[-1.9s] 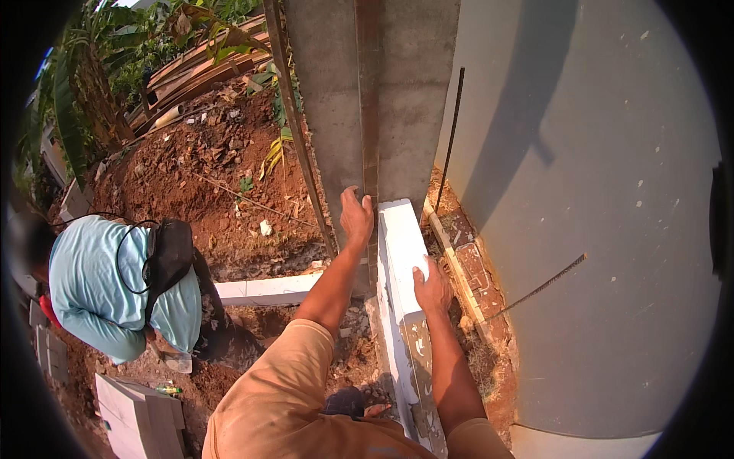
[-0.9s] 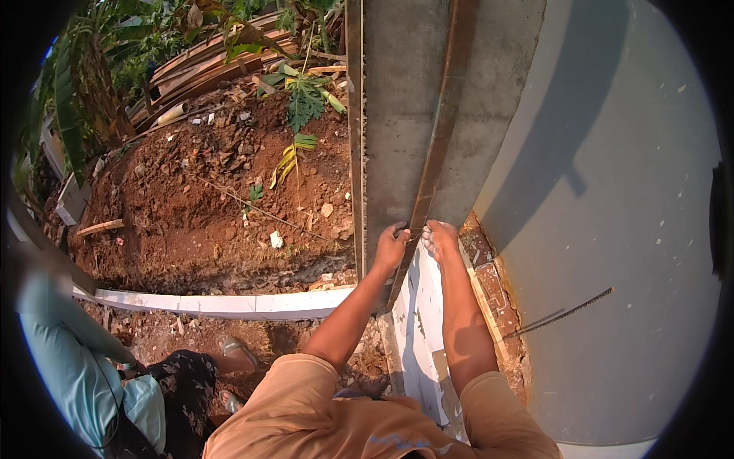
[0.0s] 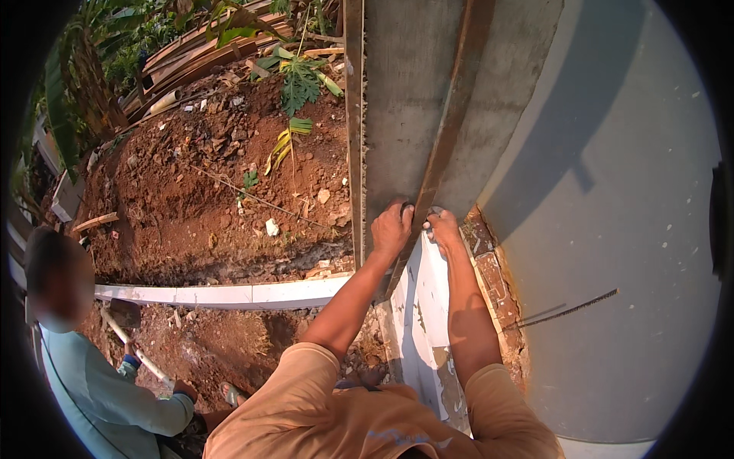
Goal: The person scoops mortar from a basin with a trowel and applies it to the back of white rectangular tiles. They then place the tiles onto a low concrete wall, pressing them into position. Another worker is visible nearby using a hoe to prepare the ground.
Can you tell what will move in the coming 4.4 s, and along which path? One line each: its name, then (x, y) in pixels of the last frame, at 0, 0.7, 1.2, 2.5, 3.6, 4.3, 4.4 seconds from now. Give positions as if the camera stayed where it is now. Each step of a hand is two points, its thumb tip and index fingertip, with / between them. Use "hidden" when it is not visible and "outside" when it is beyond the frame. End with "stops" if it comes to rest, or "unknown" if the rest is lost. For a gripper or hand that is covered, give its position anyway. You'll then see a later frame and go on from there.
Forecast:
left hand: (408, 207)/(401, 204) (398, 224)/(398, 226) (396, 230)/(390, 232) (403, 236)/(405, 237) (416, 238)/(398, 236) (415, 234)/(403, 237) (415, 234)/(404, 237)
right hand: (428, 213)/(424, 215) (425, 262)/(434, 254) (428, 240)/(435, 239) (416, 275)/(418, 259) (454, 205)/(455, 203) (432, 214)/(435, 204) (428, 218)/(437, 203)

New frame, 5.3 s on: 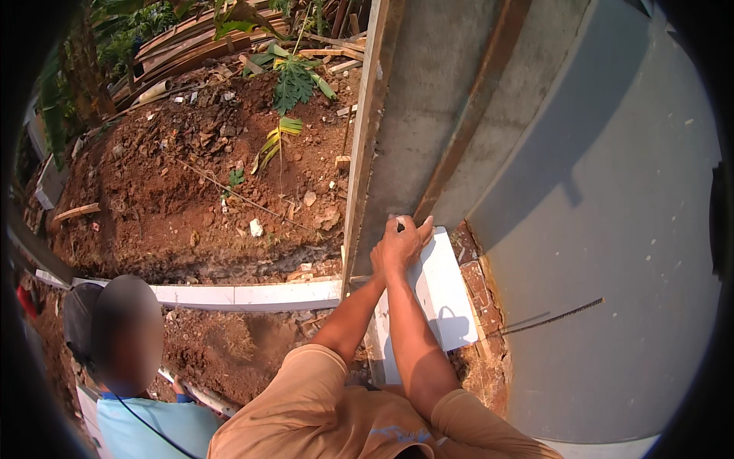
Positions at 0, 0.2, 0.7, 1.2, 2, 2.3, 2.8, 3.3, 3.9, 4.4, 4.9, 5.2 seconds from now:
left hand: (408, 249)/(400, 245) (406, 252)/(399, 246) (409, 242)/(393, 241) (415, 227)/(404, 223) (415, 227)/(400, 228) (412, 227)/(399, 229) (407, 226)/(388, 221) (402, 295)/(390, 288) (415, 262)/(399, 264) (407, 358)/(399, 350) (405, 360)/(400, 354) (399, 361)/(397, 356)
right hand: (393, 221)/(400, 219) (374, 247)/(380, 242) (442, 240)/(447, 239) (434, 213)/(439, 208) (419, 225)/(426, 213) (418, 224)/(423, 208) (466, 276)/(475, 253) (477, 415)/(481, 399) (478, 342)/(477, 331) (447, 340)/(444, 336) stops

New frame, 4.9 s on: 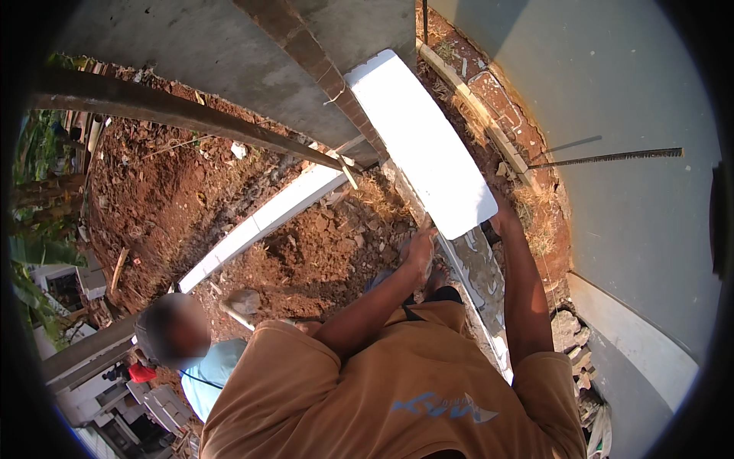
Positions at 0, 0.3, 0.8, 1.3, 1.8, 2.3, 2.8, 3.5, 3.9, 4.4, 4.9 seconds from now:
left hand: (432, 229)/(428, 218) (427, 230)/(425, 221) (431, 231)/(430, 221) (399, 145)/(368, 140) (422, 148)/(381, 136) (420, 148)/(381, 139) (423, 144)/(381, 136) (415, 251)/(405, 238) (386, 319)/(382, 317) (418, 361)/(413, 343) (391, 407)/(392, 402)
right hand: (481, 190)/(477, 186) (482, 190)/(476, 187) (484, 180)/(475, 183) (544, 168)/(522, 151) (500, 138)/(482, 121) (466, 134)/(447, 128) (486, 118)/(471, 102) (494, 198)/(507, 157) (509, 273)/(516, 230) (397, 378)/(377, 355) (443, 371)/(437, 355)

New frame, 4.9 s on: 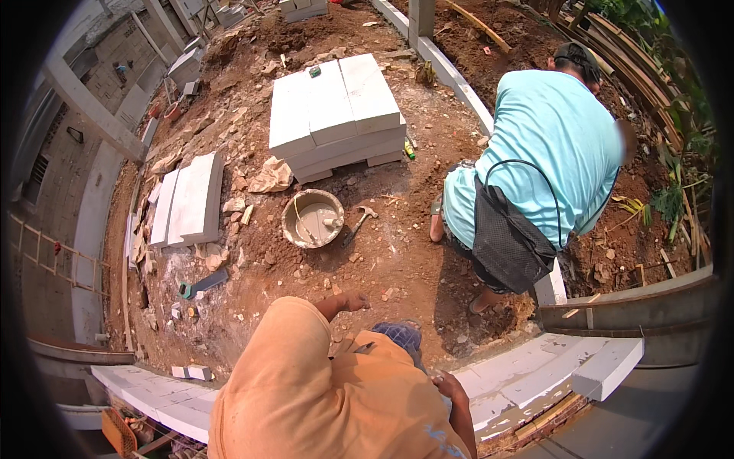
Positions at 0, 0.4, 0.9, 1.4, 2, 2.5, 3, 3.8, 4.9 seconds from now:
white rectangular block: (368, 92) (368, 92) (368, 92) (368, 92) (372, 98) (382, 116) (386, 139) (386, 338) (312, 314)
left hand: (368, 308)/(366, 306) (336, 331)/(338, 322) (349, 252)/(343, 240) (347, 232)/(344, 214) (344, 232)/(340, 218) (344, 153)/(342, 159) (360, 166)/(366, 173) (367, 342)/(375, 354) (294, 303)/(307, 316)
right hand: (432, 377)/(438, 368) (442, 361)/(445, 355) (422, 310)/(425, 312) (377, 118)/(396, 138) (383, 128)/(405, 144) (409, 121)/(418, 133) (409, 159)/(413, 167) (422, 362)/(407, 364) (351, 321)/(338, 328)

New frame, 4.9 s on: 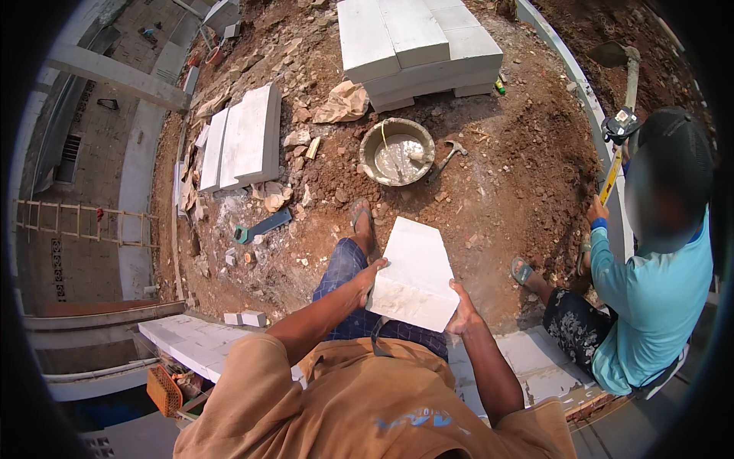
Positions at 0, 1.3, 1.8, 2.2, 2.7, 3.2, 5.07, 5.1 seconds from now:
white rectangular block: (413, 275) (325, 175) (376, 233) (401, 244) (396, 230) (389, 236) (389, 221) (391, 224)
wooden-handled mortar trowel: (414, 156) (416, 157) (455, 185) (455, 224) (442, 208) (411, 215) (410, 160) (410, 160)
left hand: (385, 258)/(397, 272) (374, 237)/(371, 217) (379, 207)/(396, 189) (392, 202)/(393, 174) (366, 198)/(364, 174) (352, 197)/(351, 172) (308, 198)/(332, 188) (309, 195)/(331, 185)
right hand: (451, 281)/(431, 287) (428, 164)/(433, 159) (498, 243)/(506, 226) (495, 286)/(502, 264) (487, 269)/(489, 243) (462, 273)/(459, 248) (426, 268)/(431, 220) (421, 268)/(430, 221)

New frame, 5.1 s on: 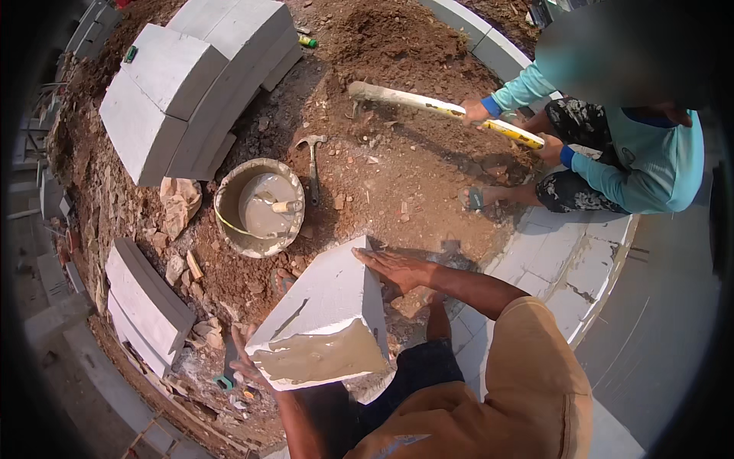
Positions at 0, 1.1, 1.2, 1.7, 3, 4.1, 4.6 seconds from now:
white rectangular block: (325, 319) (518, 322) (681, 302) hidden (619, 279) (622, 255) (620, 253)
left hand: (226, 371)/(232, 324) (452, 300)/(439, 232) (672, 301)/(629, 238) unknown
right hand: (391, 297)/(356, 251) (526, 397)/(573, 321) (605, 413)/(657, 347) unknown

